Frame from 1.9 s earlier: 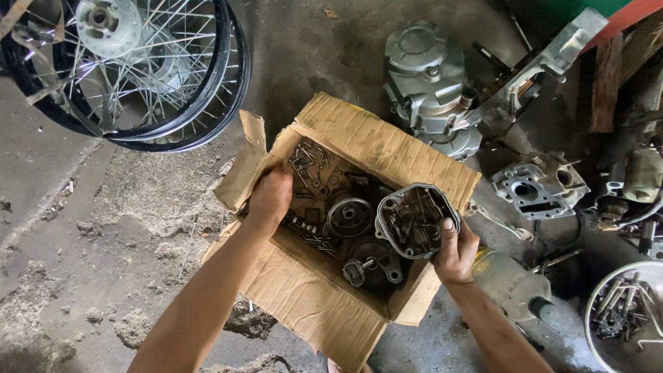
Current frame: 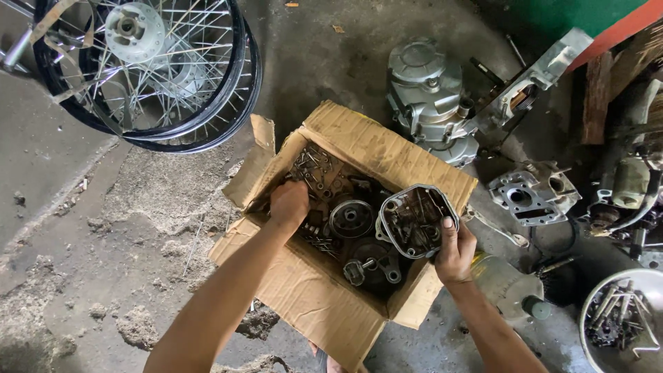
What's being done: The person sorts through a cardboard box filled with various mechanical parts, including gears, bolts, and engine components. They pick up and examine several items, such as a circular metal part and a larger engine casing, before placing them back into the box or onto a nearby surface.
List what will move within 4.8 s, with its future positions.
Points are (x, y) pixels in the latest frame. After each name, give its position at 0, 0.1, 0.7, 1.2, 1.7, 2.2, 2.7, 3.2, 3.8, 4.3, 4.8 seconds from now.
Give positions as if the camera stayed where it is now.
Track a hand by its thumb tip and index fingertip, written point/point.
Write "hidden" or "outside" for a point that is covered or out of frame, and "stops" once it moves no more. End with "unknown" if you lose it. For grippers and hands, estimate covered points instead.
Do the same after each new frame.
round metal rotor drum: (351, 218) (351, 218) (351, 218) (351, 218) (351, 218) (351, 218) (351, 218) (351, 218) (342, 217) (312, 177) (307, 203)
left hand: (299, 194)/(301, 200) (302, 197)/(303, 201) (387, 216)/(387, 213) (412, 220)/(411, 219) (408, 235)/(410, 234) (287, 193)/(293, 191) (303, 221)/(307, 219) (334, 216)/(324, 208) (332, 214)/(328, 204) (301, 178)/(296, 166) (296, 205)/(284, 198)
right hand: (444, 212)/(431, 225) (445, 211)/(430, 222) (439, 215)/(427, 226) (438, 216)/(427, 228) (444, 219)/(431, 234) (443, 221)/(431, 238) (443, 217)/(432, 236) (445, 218)/(433, 236) (443, 215)/(431, 234) (441, 214)/(429, 229) (441, 214)/(429, 228)

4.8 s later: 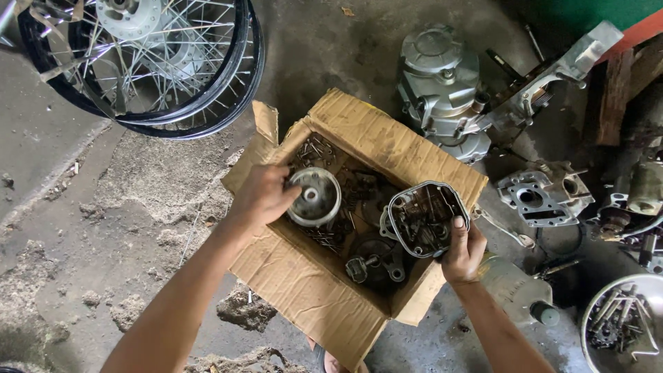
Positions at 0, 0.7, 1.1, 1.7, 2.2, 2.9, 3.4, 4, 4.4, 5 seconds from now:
metal engine cover holding small parts: (428, 220) (427, 218) (427, 219) (426, 220) (428, 221) (427, 220) (429, 223) (419, 212) (423, 219) (388, 220)
round metal rotor drum: (312, 196) (383, 279) (384, 279) (383, 278) (404, 244) stops
small silver piston: (356, 269) hidden hidden hidden hidden (359, 264) (349, 240) (394, 221) (462, 220) (536, 241)
left hand: (300, 197)/(288, 189) (370, 268)/(353, 265) (371, 267)/(357, 263) (370, 275)/(358, 259) (373, 284)/(374, 266) (358, 285)/(361, 243) (341, 247)/(355, 224) (376, 219)/(390, 197) (435, 201)/(449, 213) (508, 245)/(512, 227)
right hand: (454, 214)/(440, 227) (452, 212)/(439, 228) (452, 213)/(439, 228) (458, 221)/(440, 217) (460, 223)/(444, 225) (455, 214)/(440, 228) (454, 215)/(440, 230) (453, 216)/(446, 209) (444, 222)/(436, 210) (423, 233)/(424, 215)

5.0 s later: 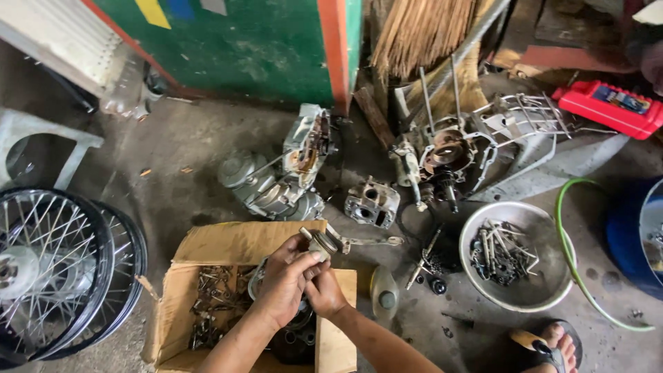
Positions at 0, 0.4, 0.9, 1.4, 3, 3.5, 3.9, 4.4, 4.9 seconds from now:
metal engine cover holding small parts: (271, 285) (269, 286) (270, 281) (270, 282) (300, 265) (298, 264) (301, 265) stops
small silver piston: (322, 245) (341, 246) (387, 250) (398, 251) stops
small coil spring: hidden hidden hidden hidden hidden (238, 304) (252, 296) (263, 266) hidden
left hand: (316, 257)/(320, 242) (339, 270)/(335, 234) (383, 265)/(385, 244) (368, 239)/(376, 227) (265, 314)/(264, 306) (239, 317)/(234, 287) (257, 307)/(246, 276) (273, 263)/(273, 248) (253, 288)/(257, 279)
right hand: (303, 279)/(300, 265) (324, 278)/(320, 265) (372, 271)/(369, 260) (344, 255)/(342, 244) (312, 251)/(313, 266) (307, 251)/(309, 264) (312, 251)/(312, 262) (316, 252)/(317, 262) (319, 252)/(320, 267)

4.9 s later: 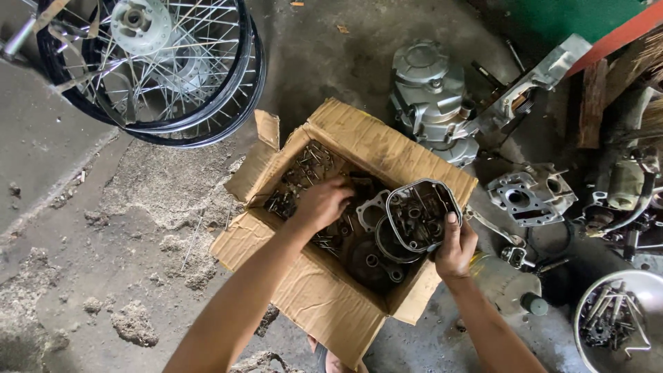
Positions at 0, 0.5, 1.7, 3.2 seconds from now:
left hand: (344, 202)/(351, 196) (353, 202)/(362, 196) (348, 195)/(347, 177) (280, 181)/(289, 184)

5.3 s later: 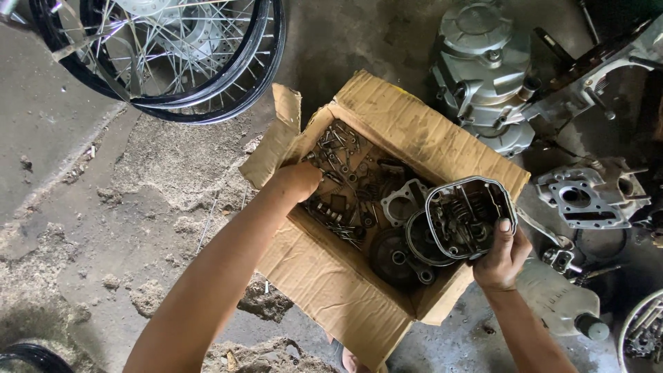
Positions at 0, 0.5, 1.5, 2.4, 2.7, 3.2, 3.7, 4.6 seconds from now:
metal engine cover holding small parts: (469, 218) (465, 213) (482, 228) (554, 273) (578, 344) outside outside outside
left hand: (306, 176)/(306, 189) (308, 174)/(301, 184) (410, 200)/(421, 195) (345, 261)/(350, 248) (366, 301)/(380, 275) (363, 274)/(365, 269) outside outside
right hand: (503, 220)/(489, 231) (504, 222)/(489, 234) (497, 218)/(479, 230) (504, 231)/(499, 241) (517, 308)/(550, 293) (540, 369)/outside (511, 327)/(498, 318) (465, 310)/(461, 303)

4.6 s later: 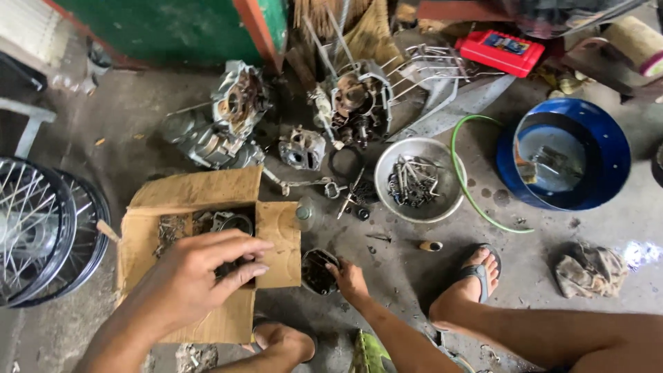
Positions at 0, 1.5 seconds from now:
metal engine cover holding small parts: (320, 271) (275, 252)
left hand: (259, 272)/(268, 249) (254, 197)/(237, 155)
right hand: (330, 265)/(334, 264) (303, 139)/(308, 134)

